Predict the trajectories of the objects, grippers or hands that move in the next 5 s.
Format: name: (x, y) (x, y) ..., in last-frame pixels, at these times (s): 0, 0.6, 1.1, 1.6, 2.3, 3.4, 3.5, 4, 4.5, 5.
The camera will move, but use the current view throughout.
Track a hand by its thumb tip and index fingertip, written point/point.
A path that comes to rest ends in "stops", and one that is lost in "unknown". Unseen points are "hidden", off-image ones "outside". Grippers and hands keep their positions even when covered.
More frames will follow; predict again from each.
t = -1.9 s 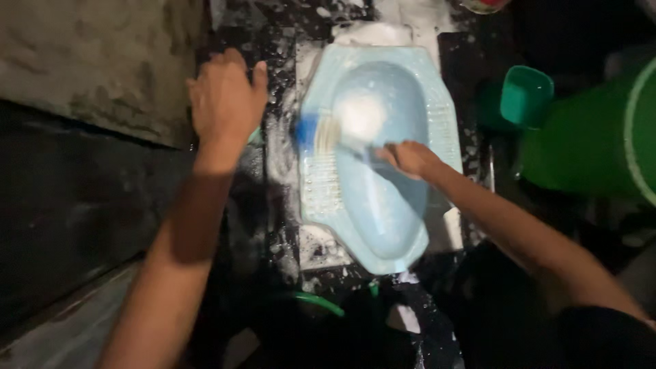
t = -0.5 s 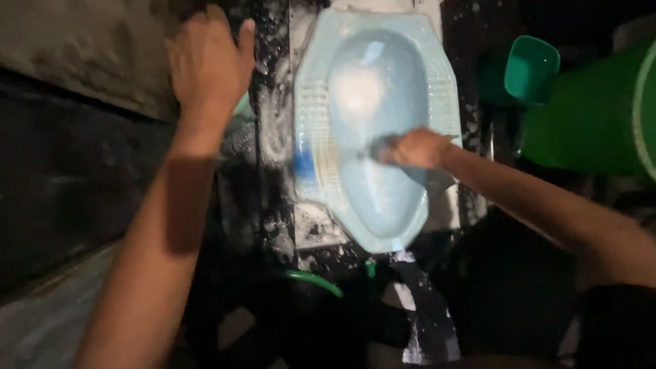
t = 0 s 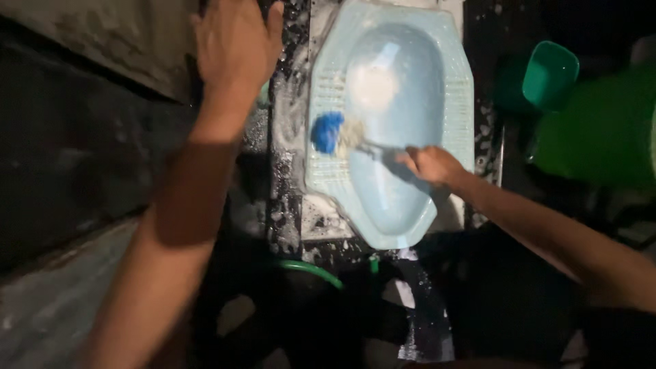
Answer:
toilet brush with blue and white bristles: (375, 149) (367, 137) (389, 177) (396, 173) (421, 168) (399, 114) (396, 105) (402, 148) (390, 88) (373, 72)
right hand: (400, 161)/(411, 159) (400, 200)/(391, 165) (418, 221)/(403, 181) (411, 208)/(405, 177) (413, 198)/(419, 179) (562, 119)/(557, 104) (560, 118)/(556, 104) (566, 110)/(563, 95) (553, 114)/(551, 99) (570, 111)/(572, 95)

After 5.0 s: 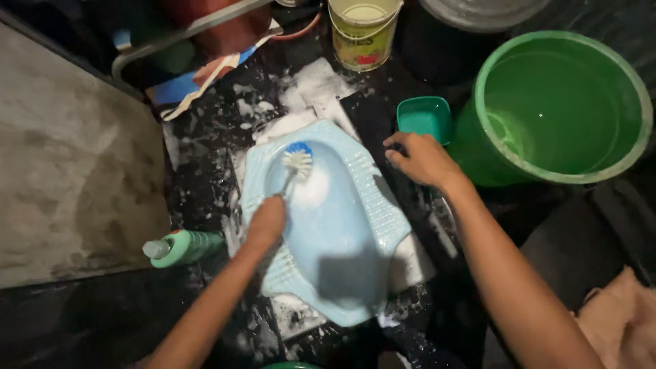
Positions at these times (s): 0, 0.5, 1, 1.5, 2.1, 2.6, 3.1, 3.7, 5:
toilet brush with blue and white bristles: (285, 190) (282, 183) (334, 242) (343, 274) (341, 319) (348, 330) (339, 311) (335, 238) (340, 195)
left hand: (287, 205)/(287, 210) (277, 203)/(278, 207) (321, 255)/(317, 253) (322, 294)/(323, 283) (323, 342)/(327, 326) (329, 346)/(332, 328) (319, 342)/(326, 326) (331, 285)/(333, 278) (329, 215)/(325, 217)
right hand: (389, 153)/(388, 141) (395, 152)/(394, 141) (392, 155)/(393, 143) (390, 154)/(391, 141) (387, 155)/(389, 141) (393, 159)/(395, 145) (404, 139)/(407, 132) (403, 145)/(406, 133) (398, 148)/(400, 135)

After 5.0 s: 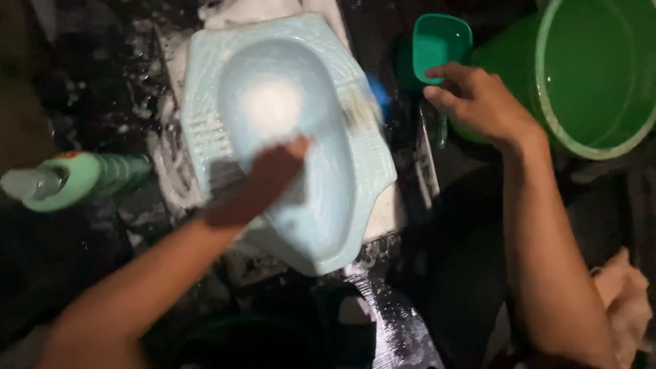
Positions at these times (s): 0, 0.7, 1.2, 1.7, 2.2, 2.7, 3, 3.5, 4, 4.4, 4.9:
toilet brush with blue and white bristles: (320, 131) (268, 77) (319, 130) (327, 140) (308, 102) (328, 179) (329, 163) (289, 103) (331, 151) (303, 95) (258, 58)
left hand: (305, 155)/(297, 155) (277, 100)/(268, 106) (310, 132)/(297, 136) (317, 150)/(304, 156) (309, 127)/(297, 135) (310, 166)/(300, 162) (303, 144)/(288, 145) (291, 127)/(274, 128) (310, 135)/(290, 130) (307, 127)/(285, 125) (262, 60)/(269, 88)
right hand: (425, 95)/(427, 75) (427, 99)/(428, 82) (435, 74)/(432, 74) (411, 29)/(409, 51) (429, 67)/(431, 77) (433, 80)/(433, 83) (411, 101)/(401, 90) (441, 62)/(437, 53) (439, 62)/(438, 53) (428, 66)/(430, 51) (344, 87)/(342, 80)

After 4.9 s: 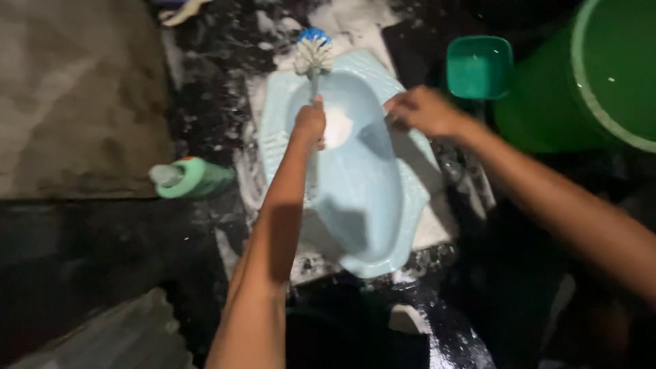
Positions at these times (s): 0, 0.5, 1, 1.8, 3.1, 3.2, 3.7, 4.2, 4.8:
toilet brush with blue and white bristles: (314, 94) (315, 111) (357, 108) (315, 114) (323, 155) (329, 185) (354, 114) (350, 148) (315, 146)
left hand: (316, 95)/(322, 118) (311, 115)/(304, 117) (219, 118)/(209, 112) (186, 127)/(172, 122) (173, 135)/(154, 145) (174, 143)/(154, 154) (186, 154)/(170, 157) (193, 151)/(181, 151) (195, 150)/(184, 150)
right hand: (385, 108)/(383, 104) (335, 122)/(325, 133) (357, 130)/(357, 130) (338, 127)/(345, 130) (347, 163)/(354, 152) (346, 167)/(350, 154) (386, 125)/(387, 117) (376, 153)/(371, 156) (347, 161)/(334, 146)

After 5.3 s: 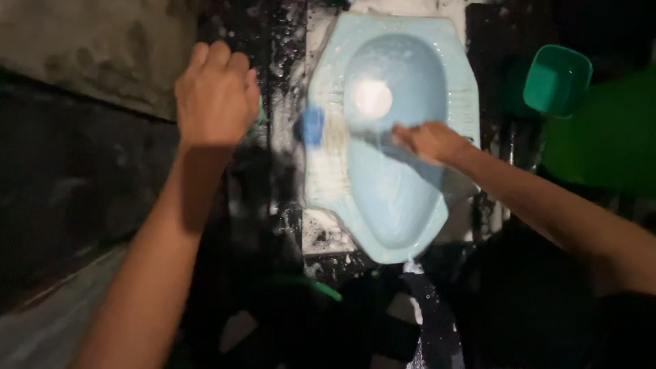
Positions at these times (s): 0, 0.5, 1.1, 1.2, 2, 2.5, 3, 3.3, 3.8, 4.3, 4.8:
toilet brush with blue and white bristles: (369, 134) (377, 118) (380, 165) (395, 109) (386, 74) (382, 84) (423, 88) (378, 86) (378, 170) (364, 145) (374, 142)
left hand: (253, 75)/(241, 75) (256, 76)/(249, 75) (260, 77)/(249, 77) (259, 82)/(248, 83) (250, 78)/(238, 81) (257, 76)/(242, 75) (250, 71)/(237, 74) (251, 73)/(238, 77) (238, 81)/(231, 81) (243, 91)/(235, 91) (237, 80)/(234, 79)
right hand: (401, 140)/(399, 134) (401, 150)/(403, 139) (400, 169)/(403, 151) (407, 146)/(416, 136) (399, 105)/(403, 114) (395, 99)/(382, 109) (423, 92)/(403, 110) (398, 97)/(387, 115) (398, 168)/(408, 159) (383, 154)/(392, 143) (392, 165)/(401, 155)

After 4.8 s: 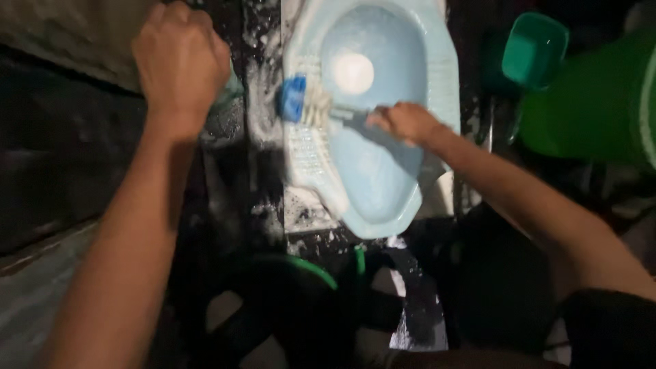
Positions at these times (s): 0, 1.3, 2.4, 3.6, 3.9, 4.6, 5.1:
toilet brush with blue and white bristles: (352, 111) (355, 58) (376, 38) (373, 198) (348, 73) (362, 127) (378, 94)
left hand: (203, 41)/(200, 40) (226, 51)/(211, 23) (229, 58)/(212, 41) (232, 74)/(217, 55) (232, 71)/(218, 49) (235, 53)/(218, 36) (239, 47)/(221, 32)
right hand: (370, 134)/(379, 124) (368, 80)/(380, 91) (371, 65)/(379, 85) (387, 189)/(400, 177) (365, 107)/(386, 113) (384, 133)/(394, 128) (401, 110)/(398, 106)

